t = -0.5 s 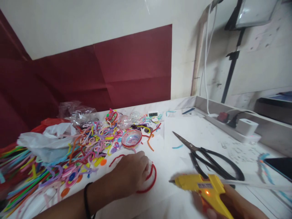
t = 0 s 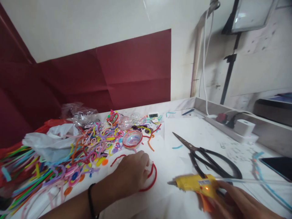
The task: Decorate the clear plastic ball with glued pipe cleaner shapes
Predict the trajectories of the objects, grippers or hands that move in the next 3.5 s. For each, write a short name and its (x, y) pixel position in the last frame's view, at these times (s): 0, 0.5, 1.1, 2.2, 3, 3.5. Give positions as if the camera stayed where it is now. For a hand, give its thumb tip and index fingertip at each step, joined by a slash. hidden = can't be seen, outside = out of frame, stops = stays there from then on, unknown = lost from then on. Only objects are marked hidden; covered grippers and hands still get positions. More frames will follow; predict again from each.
clear plastic ball with red pipe cleaner trim: (150, 173) (150, 173) (150, 173) (145, 174) (144, 173) (143, 172)
left hand: (143, 171)/(146, 169) (144, 172)/(147, 168) (144, 172)/(147, 170) (140, 168)/(143, 166) (141, 168)/(142, 173) (136, 173)/(145, 170)

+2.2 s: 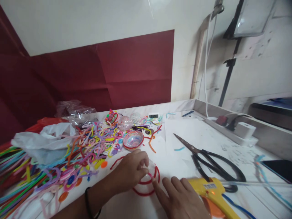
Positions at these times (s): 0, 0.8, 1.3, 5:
left hand: (143, 171)/(146, 169) (143, 171)/(145, 176) (139, 177)/(148, 173) (132, 172)/(138, 166)
right hand: (158, 189)/(154, 181) (158, 190)/(154, 182) (159, 193)/(154, 182) (156, 180)/(151, 183)

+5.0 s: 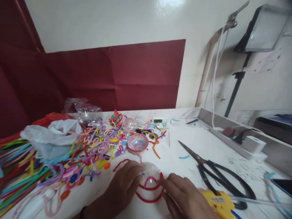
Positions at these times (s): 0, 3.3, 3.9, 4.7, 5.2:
short green pipe cleaner: hidden hidden (100, 128) (109, 145) (121, 147)
left hand: (137, 176)/(145, 170) (106, 132)/(107, 132) (101, 128)/(101, 131) (105, 149)/(104, 151) (120, 149)/(119, 148)

